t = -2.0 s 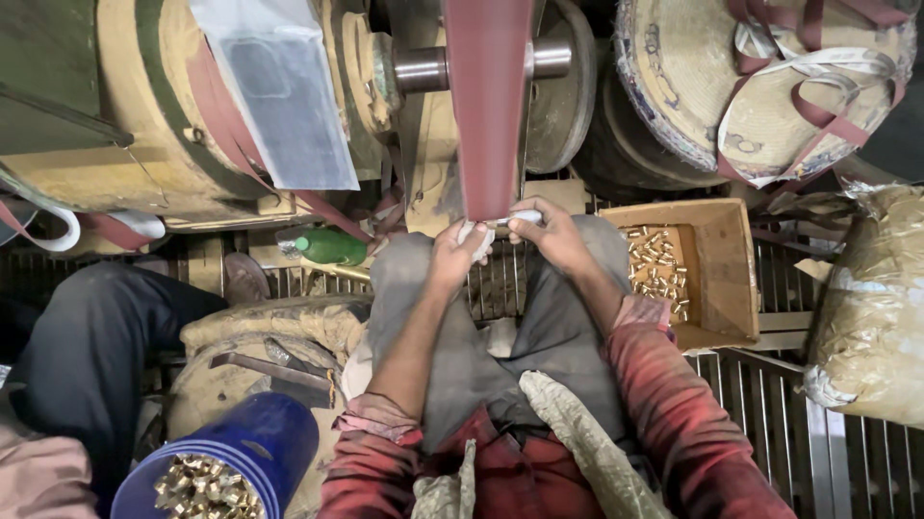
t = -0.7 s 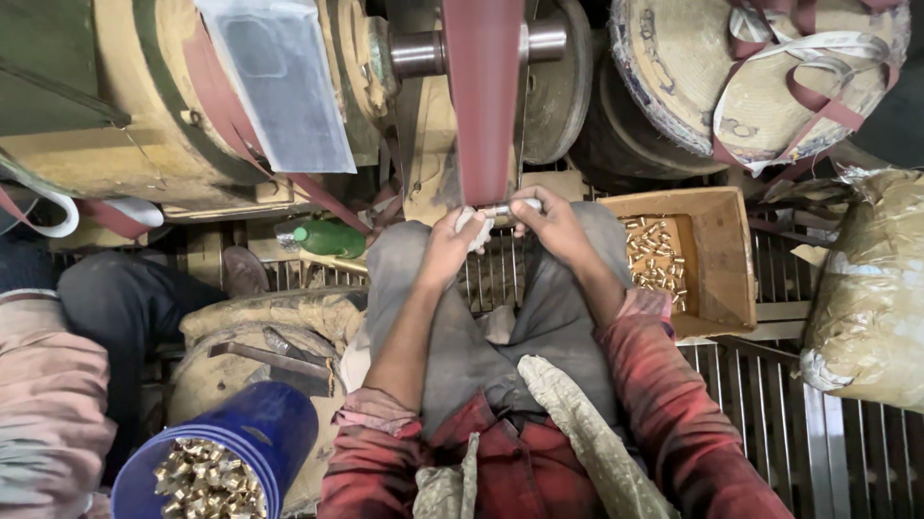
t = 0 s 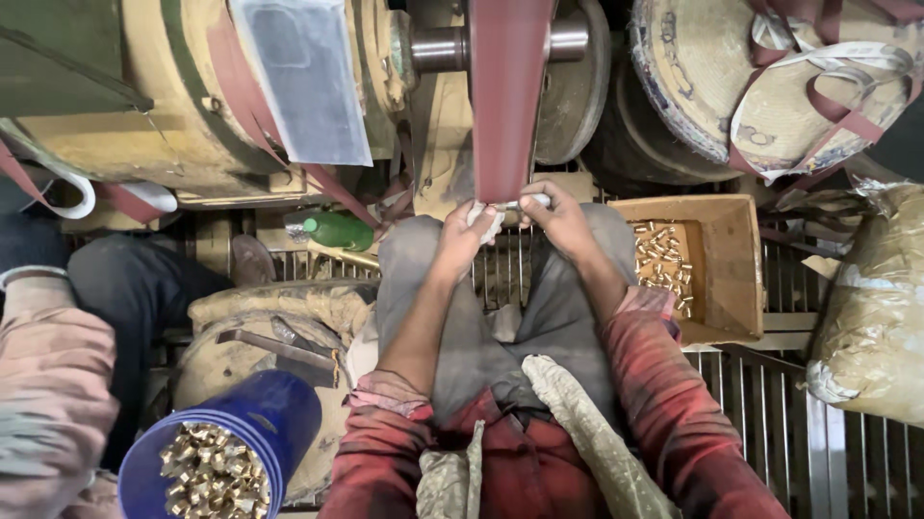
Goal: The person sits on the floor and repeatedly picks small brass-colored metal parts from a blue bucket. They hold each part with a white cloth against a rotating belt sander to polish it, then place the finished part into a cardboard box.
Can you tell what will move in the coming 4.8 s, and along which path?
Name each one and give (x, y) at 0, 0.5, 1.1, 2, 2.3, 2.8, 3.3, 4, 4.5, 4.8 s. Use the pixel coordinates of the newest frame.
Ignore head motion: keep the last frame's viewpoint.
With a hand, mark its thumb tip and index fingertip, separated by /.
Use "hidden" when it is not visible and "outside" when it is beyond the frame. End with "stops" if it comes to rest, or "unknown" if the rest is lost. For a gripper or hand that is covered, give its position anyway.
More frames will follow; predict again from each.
white cloth: (485, 221) (484, 224) (484, 222) (486, 222) (486, 222) (485, 220) (480, 239) (240, 387) (241, 442) (250, 412)
metal holder rod with white grip: (531, 200) (533, 207) (535, 201) (531, 203) (535, 201) (531, 201) (534, 243) (641, 257) (706, 266) (617, 248)
small brass part: (501, 206) (500, 211) (502, 209) (501, 208) (503, 208) (504, 207) (502, 234) hidden hidden hidden
left hand: (496, 202)/(503, 199) (495, 210)/(501, 210) (494, 203)/(502, 201) (494, 206)/(502, 203) (496, 204)/(502, 198) (496, 202)/(503, 197) (491, 238)/(495, 219) (255, 381)/(239, 364) (254, 439)/(237, 429) (279, 395)/(266, 392)
right hand: (516, 193)/(512, 189) (521, 210)/(523, 196) (521, 190)/(517, 195) (516, 204)/(519, 195) (517, 193)/(516, 190) (523, 181)/(516, 195) (513, 246)/(524, 229) (697, 240)/(691, 236) (722, 237)/(717, 233) (604, 260)/(612, 230)

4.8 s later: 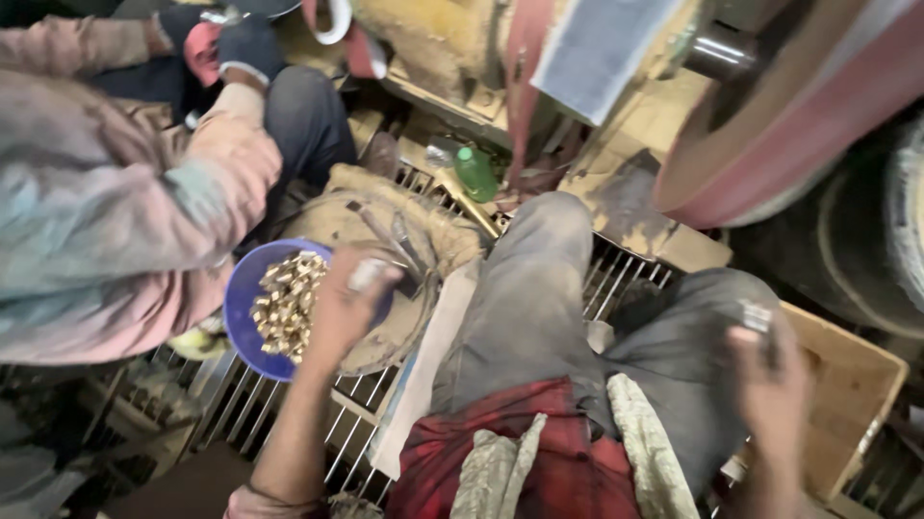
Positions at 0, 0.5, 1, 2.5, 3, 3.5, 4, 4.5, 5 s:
white cloth: (367, 274) (512, 295) (519, 302) (629, 234) (633, 231) (625, 242) (633, 234) stops
metal holder rod with white grip: (759, 329) (560, 307) (554, 308) (692, 241) (694, 238) (686, 257) (694, 241) stops
small brass part: (393, 272) (529, 299) (535, 307) (655, 232) (658, 229) (654, 244) (660, 232) stops
left hand: (395, 275)/(387, 266) (525, 321)/(526, 289) (527, 317)/(533, 293) (652, 224)/(657, 223) (657, 221)/(660, 221) (647, 235)/(646, 237) (657, 224)/(662, 224) (658, 223)/(664, 220) (657, 228)/(661, 229)
right hand: (740, 332)/(763, 310) (550, 317)/(549, 291) (544, 316)/(549, 299) (679, 233)/(680, 224) (681, 225)/(682, 218) (686, 247)/(677, 242) (683, 228)/(680, 227) (683, 226)/(682, 222) (683, 240)/(691, 230)

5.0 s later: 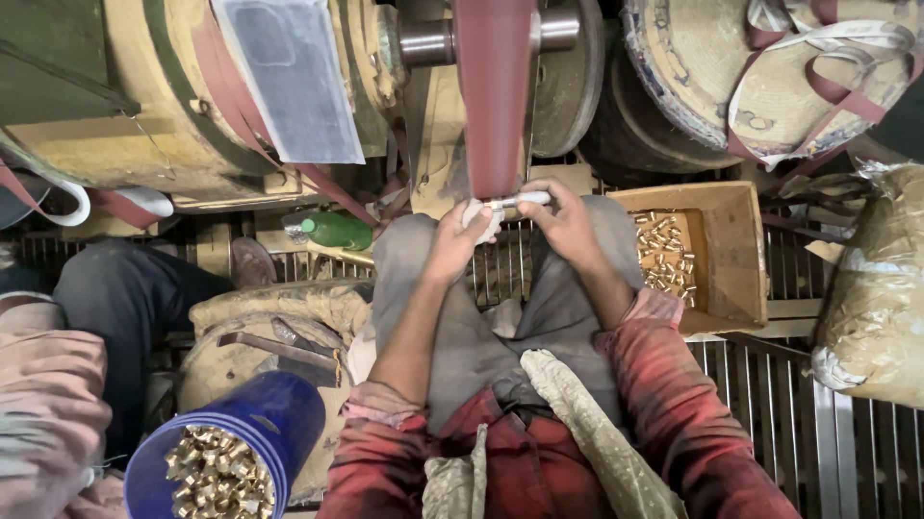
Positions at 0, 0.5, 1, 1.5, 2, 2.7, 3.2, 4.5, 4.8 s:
white cloth: (481, 218) (481, 216) (480, 213) (483, 219) (481, 216) (481, 222) (481, 215) (231, 437) (229, 429)
metal holder rod with white grip: (530, 198) (531, 194) (520, 196) (530, 197) (531, 193) (531, 204) (529, 194) hidden (690, 246)
left hand: (492, 203)/(499, 199) (492, 197)/(497, 191) (491, 192)/(498, 187) (491, 200)/(500, 199) (493, 194)/(498, 187) (490, 206)/(498, 202) (492, 193)/(500, 189) (248, 425)/(223, 429) (250, 419)/(233, 430)
right hand: (517, 202)/(520, 188) (514, 185)/(513, 187) (518, 165)/(514, 193) (516, 201)/(520, 189) (515, 181)/(513, 188) (515, 202)/(516, 192) (512, 187)/(512, 183) (673, 245)/(658, 263) (677, 236)/(674, 233)

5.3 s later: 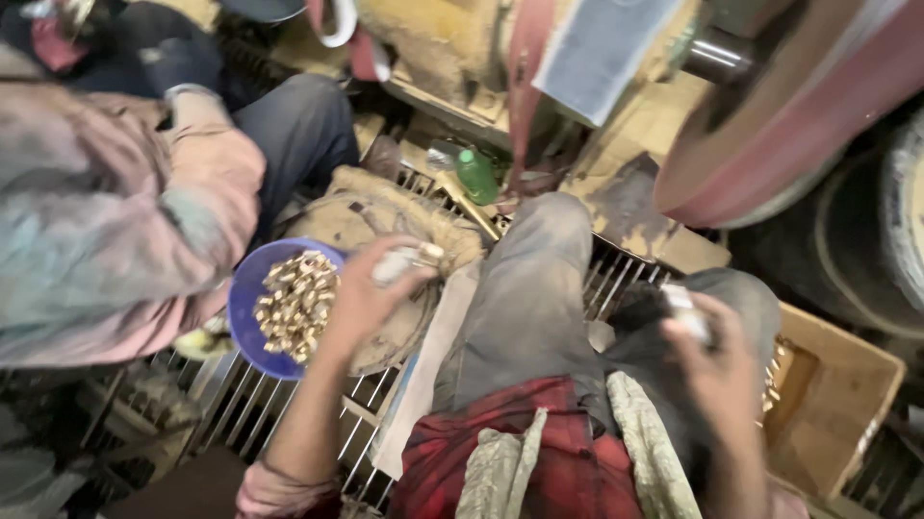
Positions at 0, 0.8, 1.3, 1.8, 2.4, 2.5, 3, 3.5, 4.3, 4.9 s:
white cloth: (394, 264) (569, 245) (619, 251) (631, 236) stops
metal holder rod with white grip: (686, 313) (636, 305) (678, 265) (692, 241) (694, 242) (690, 255) (694, 249) (696, 239) stops
small brass part: (429, 255) (611, 286) (642, 252) (658, 232) (661, 229) (653, 240) (659, 236) stops
left hand: (433, 274)/(419, 246) (593, 266)/(595, 238) (634, 252)/(639, 246) (654, 226)/(661, 227) (656, 228)/(659, 229) (650, 241)/(652, 234) (651, 232)/(657, 231) (656, 225)/(661, 225) stops
right hand: (672, 328)/(690, 303) (631, 306)/(624, 291) (668, 266)/(674, 253) (675, 232)/(681, 225) (680, 237)/(684, 227) (680, 249)/(684, 239) (683, 236)/(682, 230) (681, 223)/(680, 220) (680, 235)/(685, 227) (691, 218)/(676, 226)

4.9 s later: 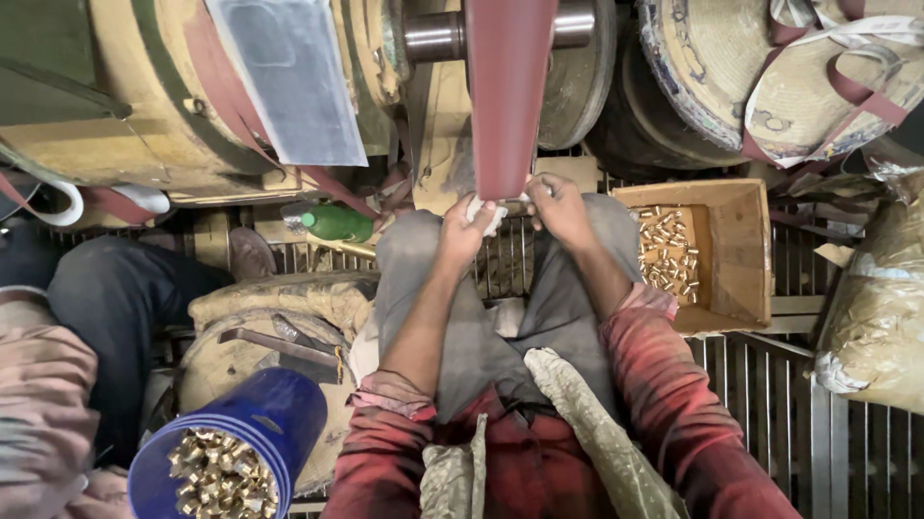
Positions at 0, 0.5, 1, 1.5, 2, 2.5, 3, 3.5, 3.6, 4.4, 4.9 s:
white cloth: (485, 213) (487, 224) (486, 216) (487, 214) (487, 218) (467, 270) (193, 432) (205, 442) (207, 444) (436, 326) (389, 284)
metal holder rod with white grip: (537, 192) (538, 208) (535, 193) (537, 190) (527, 199) (594, 251) hidden hidden hidden (497, 314) (548, 273)
small brass part: (505, 200) (504, 210) (505, 200) (507, 201) (503, 201) (589, 234) hidden hidden hidden hidden hidden
small brass part: hidden hidden hidden hidden hidden hidden hidden hidden hidden (464, 316) (515, 263)
left hand: (496, 194)/(501, 188) (497, 213)/(502, 202) (498, 196)/(502, 189) (498, 194)/(504, 189) (498, 200)/(505, 196) (475, 278)/(473, 246) (211, 423)/(192, 414) (245, 420)/(223, 427) (231, 432)/(205, 433) (458, 334)/(450, 308) (411, 290)/(372, 258)
right hand: (522, 174)/(516, 186) (523, 215)/(527, 197) (517, 187)/(518, 182) (526, 173)/(520, 186) (531, 161)/(525, 200) (585, 253)/(584, 240) (682, 265)/(679, 273) (683, 258)/(681, 261) (693, 255)/(690, 256) (489, 328)/(480, 312) (537, 286)/(532, 265)

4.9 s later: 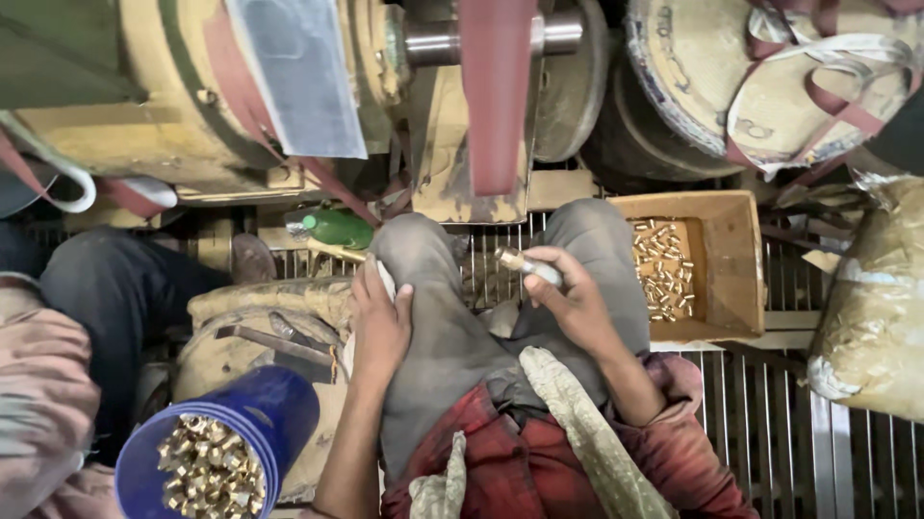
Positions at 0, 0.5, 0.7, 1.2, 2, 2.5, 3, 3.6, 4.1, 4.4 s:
white cloth: (385, 278) (472, 254) (477, 230) (479, 217) stops
metal holder rod with white grip: (540, 270) (530, 253) (528, 218) (529, 194) (531, 208) (529, 196) (519, 196) (531, 199) stops
small brass part: (508, 259) (497, 250) (495, 220) (498, 203) stops
left hand: (406, 285)/(369, 253) (491, 260)/(490, 241) (487, 225)/(492, 216) (489, 199)/(495, 197) (488, 217)/(494, 208) (491, 201)/(498, 196) (493, 198)/(498, 194) (491, 202)/(497, 205) (493, 197)/(499, 194) (490, 205)/(497, 199)
right hand: (528, 282)/(524, 262) (518, 267)/(517, 242) (520, 221)/(519, 207) (510, 192)/(509, 186) (520, 215)/(521, 197) (514, 194)/(513, 187) (517, 173)/(514, 194) (517, 196)/(517, 191) (510, 189)/(510, 185) (510, 201)/(511, 190)

